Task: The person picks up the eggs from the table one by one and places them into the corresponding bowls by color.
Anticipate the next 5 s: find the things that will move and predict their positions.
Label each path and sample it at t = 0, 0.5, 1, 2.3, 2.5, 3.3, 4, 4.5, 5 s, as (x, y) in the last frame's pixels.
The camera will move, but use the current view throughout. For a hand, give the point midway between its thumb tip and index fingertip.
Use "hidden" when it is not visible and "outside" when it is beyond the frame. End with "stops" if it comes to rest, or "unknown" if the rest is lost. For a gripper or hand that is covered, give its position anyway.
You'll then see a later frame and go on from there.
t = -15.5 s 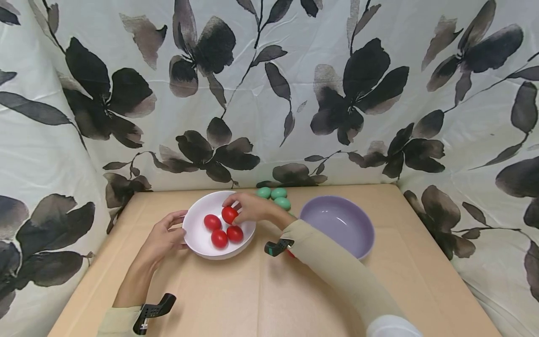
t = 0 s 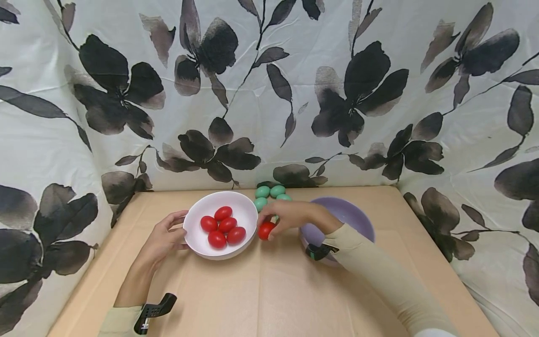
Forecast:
red egg: (267, 230) (260, 234) (247, 233) (231, 238) (230, 241) (228, 248) (232, 246) stops
left hand: (183, 222) (183, 230) (182, 227) (184, 227) (184, 228) (183, 226) (183, 225) (181, 216) (178, 201)
right hand: (262, 235) (254, 238) (242, 236) (225, 244) (225, 247) (225, 249) (238, 228) (264, 216) (303, 208)

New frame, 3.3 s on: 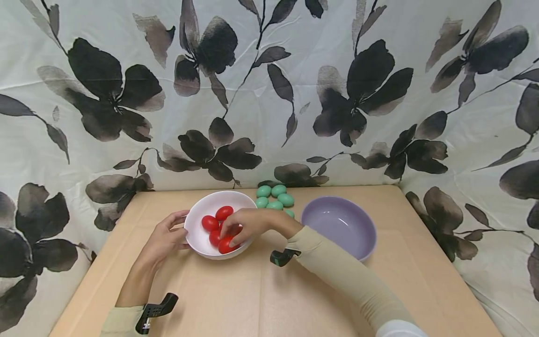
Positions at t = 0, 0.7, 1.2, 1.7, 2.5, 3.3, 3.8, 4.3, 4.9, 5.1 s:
left hand: (185, 221) (185, 220) (183, 212) (180, 197) (220, 187) (251, 185) (269, 190) (284, 199) (291, 205) (291, 205)
right hand: (225, 245) (238, 225) (264, 214) (302, 207) (353, 201) (363, 209) stops

